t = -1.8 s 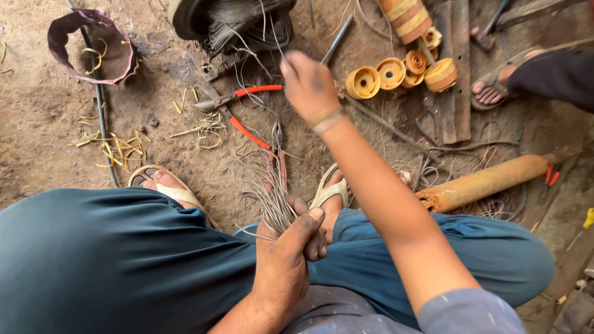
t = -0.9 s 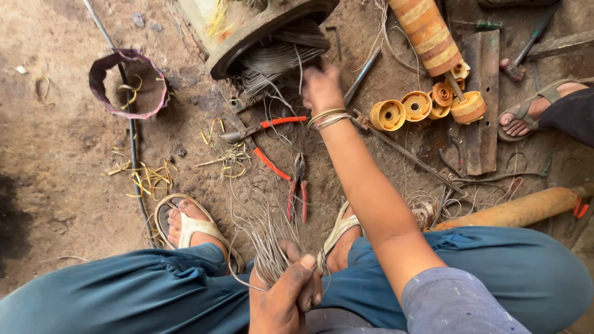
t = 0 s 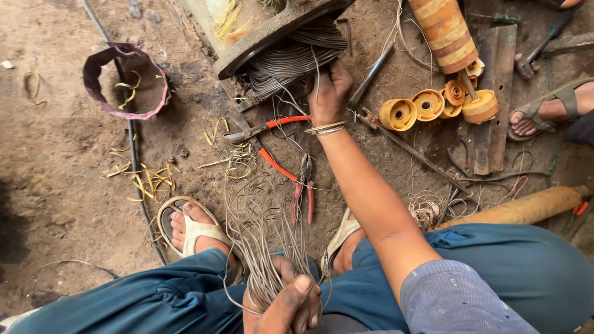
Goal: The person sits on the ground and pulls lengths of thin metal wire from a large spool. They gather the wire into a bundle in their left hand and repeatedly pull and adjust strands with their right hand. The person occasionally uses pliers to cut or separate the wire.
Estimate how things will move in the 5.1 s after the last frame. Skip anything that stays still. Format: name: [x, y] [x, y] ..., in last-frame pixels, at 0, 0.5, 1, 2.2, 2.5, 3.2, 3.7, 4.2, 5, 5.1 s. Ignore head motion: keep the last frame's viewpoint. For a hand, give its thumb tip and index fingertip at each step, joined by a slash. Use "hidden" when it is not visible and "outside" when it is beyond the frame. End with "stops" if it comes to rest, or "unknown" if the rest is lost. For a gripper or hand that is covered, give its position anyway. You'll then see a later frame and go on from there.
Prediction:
bundle of thin grey metal wire: [266, 269] [281, 269] [322, 291] [310, 325] [308, 325] [350, 325] outside outside outside [304, 333]
left hand: [301, 282]/[293, 278] [318, 284]/[306, 279] [366, 309]/[355, 305] [346, 330]/[336, 329] [344, 332]/[335, 325] outside outside/[417, 333] outside/[390, 333] outside outside
right hand: [318, 64]/[314, 68] [319, 74]/[316, 77] [342, 116]/[348, 117] [313, 80]/[319, 80] [323, 58]/[325, 61] [402, 174]/[401, 188] outside outside [332, 97]/[333, 92] [329, 96]/[329, 91]

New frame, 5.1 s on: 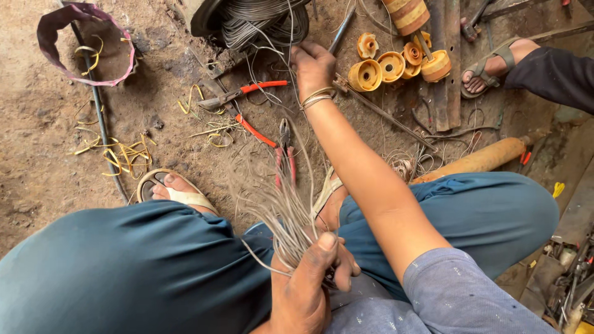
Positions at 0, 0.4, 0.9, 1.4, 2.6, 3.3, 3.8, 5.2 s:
bundle of thin grey metal wire: [292, 230] [287, 232] [294, 231] [301, 229] [350, 278] [292, 256] [279, 244] [278, 247]
left hand: [324, 238]/[345, 236] [315, 235]/[331, 242] [327, 234]/[337, 235] [324, 231]/[339, 259] [381, 274]/[376, 262] [298, 250]/[317, 272] [301, 248]/[314, 266] [297, 250]/[311, 268]
right hand: [293, 45]/[293, 41] [290, 47]/[293, 42] [294, 27]/[290, 22] [299, 22]/[292, 35] [398, 311]/[393, 285] [340, 100]/[341, 91] [294, 55]/[300, 44] [290, 51]/[304, 33]

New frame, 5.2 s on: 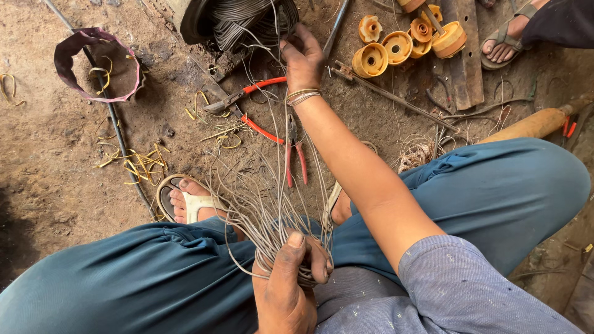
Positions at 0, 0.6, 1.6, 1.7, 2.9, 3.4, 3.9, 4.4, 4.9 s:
bundle of thin grey metal wire: [274, 236] [277, 234] [283, 237] [281, 235] [340, 249] [309, 227] [277, 224] [206, 269] [227, 266]
left hand: [293, 237]/[309, 254] [295, 236]/[311, 253] [301, 239]/[318, 254] [302, 236]/[318, 255] [377, 258]/[369, 232] [339, 234]/[333, 217] [287, 251]/[283, 234] [255, 271]/[253, 259] [260, 275]/[258, 267]
right hand: [284, 43]/[297, 22] [285, 38]/[291, 29] [279, 13]/[279, 22] [285, 7]/[292, 36] [401, 315]/[388, 287] [383, 292]/[377, 269] [182, 227]/[174, 213] [290, 46]/[293, 42] [281, 49]/[286, 36]

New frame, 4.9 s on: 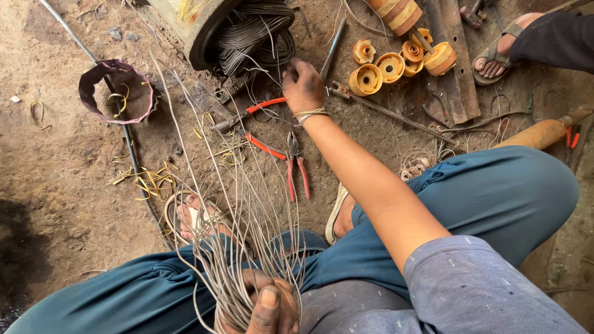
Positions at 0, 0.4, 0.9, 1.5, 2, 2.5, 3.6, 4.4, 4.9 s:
bundle of thin grey metal wire: [241, 267] [247, 264] [255, 259] [270, 244] [272, 241] [271, 242] [293, 252] [293, 252] [247, 251]
left hand: [272, 275]/[270, 269] [270, 277]/[271, 276] [280, 272]/[279, 266] [297, 258]/[296, 253] [301, 255]/[297, 248] [301, 256]/[301, 253] [312, 253]/[323, 264] [311, 253]/[322, 261] [260, 274]/[274, 281]
right hand: [289, 71]/[293, 60] [286, 68]/[293, 56] [270, 61]/[278, 59] [283, 63]/[293, 65] [290, 58]/[291, 60] [286, 58]/[296, 57] [447, 162]/[440, 169] [356, 263]/[365, 253] [287, 64]/[291, 53]

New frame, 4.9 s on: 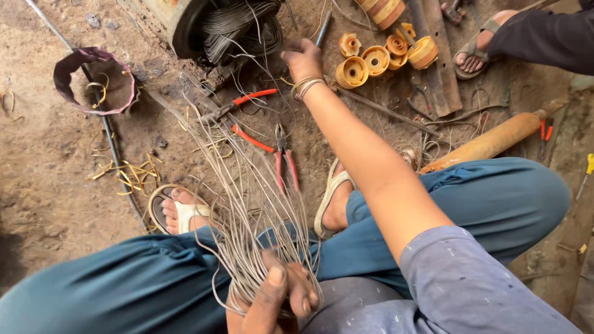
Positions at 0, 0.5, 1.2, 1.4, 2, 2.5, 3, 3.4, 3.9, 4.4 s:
bundle of thin grey metal wire: [255, 246] [248, 240] [258, 236] [261, 235] [266, 234] [269, 237] [298, 230] [334, 245] [305, 236] [283, 228]
left hand: [271, 268]/[284, 276] [265, 262]/[281, 275] [274, 256]/[292, 265] [279, 254]/[295, 248] [287, 253]/[298, 247] [294, 247]/[302, 248] [325, 232]/[331, 231] [350, 244]/[366, 226] [319, 243]/[330, 250] [297, 231]/[305, 234]
right hand: [282, 52]/[286, 41] [286, 46]/[288, 34] [275, 50]/[282, 47] [272, 50]/[277, 44] [276, 47]/[274, 41] [273, 41]/[274, 48] [396, 163]/[392, 155] [391, 275]/[370, 241] [327, 125]/[325, 102] [293, 60]/[296, 66]

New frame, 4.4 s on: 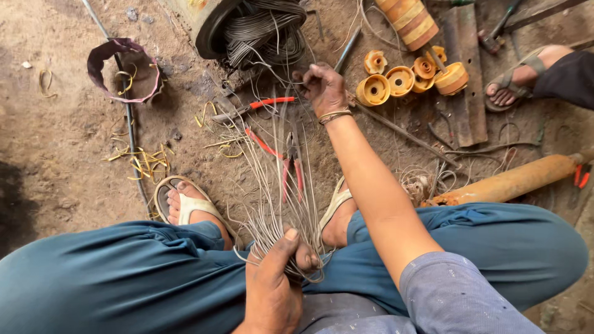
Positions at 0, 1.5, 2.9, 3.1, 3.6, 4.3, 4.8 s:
bundle of thin grey metal wire: [277, 228] [280, 239] [284, 236] [311, 241] [295, 240] [244, 250] [251, 251]
left hand: [290, 233]/[298, 238] [293, 249]/[300, 240] [316, 250]/[318, 238] [336, 258]/[346, 243] [302, 252]/[315, 262] [242, 269]/[258, 259] [255, 263]/[278, 274]
right hand: [314, 67]/[317, 72] [430, 18]/[421, 30] [400, 127]/[396, 132] [412, 260]/[403, 234] [368, 169]/[377, 156] [309, 53]/[311, 48] [313, 59]/[319, 59]

